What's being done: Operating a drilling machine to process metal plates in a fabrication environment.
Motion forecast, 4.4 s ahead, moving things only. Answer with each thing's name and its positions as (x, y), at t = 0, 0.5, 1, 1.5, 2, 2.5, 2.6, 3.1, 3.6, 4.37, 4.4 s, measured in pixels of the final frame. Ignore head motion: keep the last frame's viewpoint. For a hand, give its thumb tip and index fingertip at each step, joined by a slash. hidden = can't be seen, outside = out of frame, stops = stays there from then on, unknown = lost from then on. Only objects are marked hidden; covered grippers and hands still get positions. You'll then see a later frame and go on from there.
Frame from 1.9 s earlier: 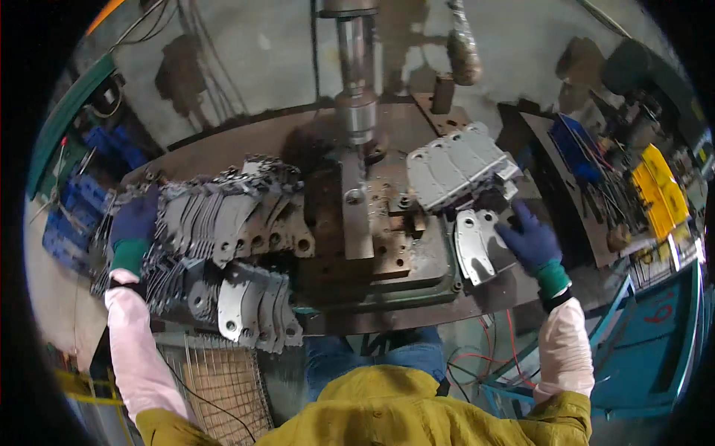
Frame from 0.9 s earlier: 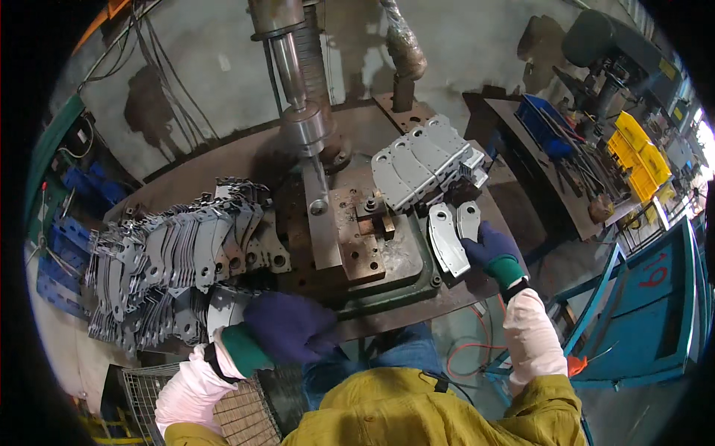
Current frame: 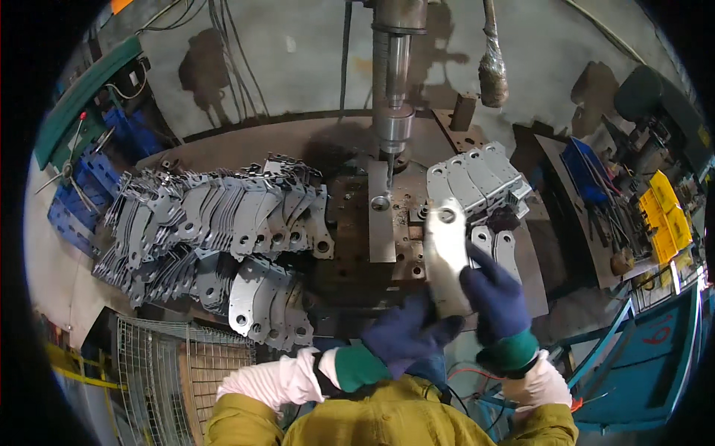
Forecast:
curved metal plate with holes: (447, 259) (356, 248) (368, 236) (383, 235) (381, 231) (379, 230) (378, 230) (379, 229) (380, 235) (383, 213) (384, 212)
drill press feed lever with wrapped handle: (493, 77) (493, 77) (496, 75) (508, 63) (507, 49) (505, 44) (504, 43) (501, 42) (504, 46) (511, 71) (511, 72)
left hand: (437, 320)/(445, 298) (349, 280)/(354, 263) (360, 251)/(367, 254) (383, 259)/(380, 256) (380, 259)/(381, 261) (381, 258)/(381, 261) (380, 258)/(380, 260) (386, 260)/(380, 257) (381, 264)/(380, 263) (360, 234)/(365, 218) (355, 232)/(363, 215)
right hand: (469, 280)/(475, 248) (500, 157)/(508, 122) (489, 48)/(494, 36) (481, 41)/(485, 45) (478, 32)/(489, 40) (489, 19)/(486, 37) (487, 20)/(486, 39) (489, 17)/(486, 37) (481, 25)/(485, 43) (481, 47)/(491, 69) (481, 47)/(490, 69)

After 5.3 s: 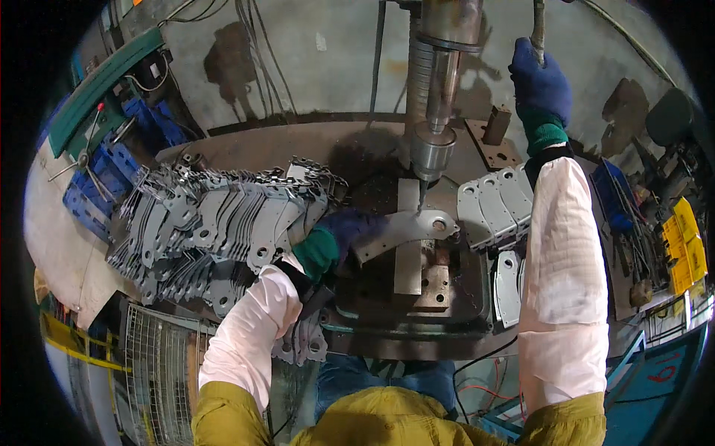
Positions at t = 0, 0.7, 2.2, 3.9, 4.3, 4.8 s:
curved metal plate with holes: (404, 229) (403, 232) (399, 227) (384, 208) (389, 208) (392, 209)
left hand: (373, 249)/(381, 223) (377, 239)/(380, 230) (363, 241)/(378, 220) (363, 201)/(366, 204) (360, 217)/(373, 203) (359, 217)/(369, 202)
right hand: (516, 51)/(526, 57) (519, 38)/(522, 51) (510, 58)/(522, 73) (509, 46)/(522, 55) (513, 45)/(519, 46) (519, 32)/(522, 47)

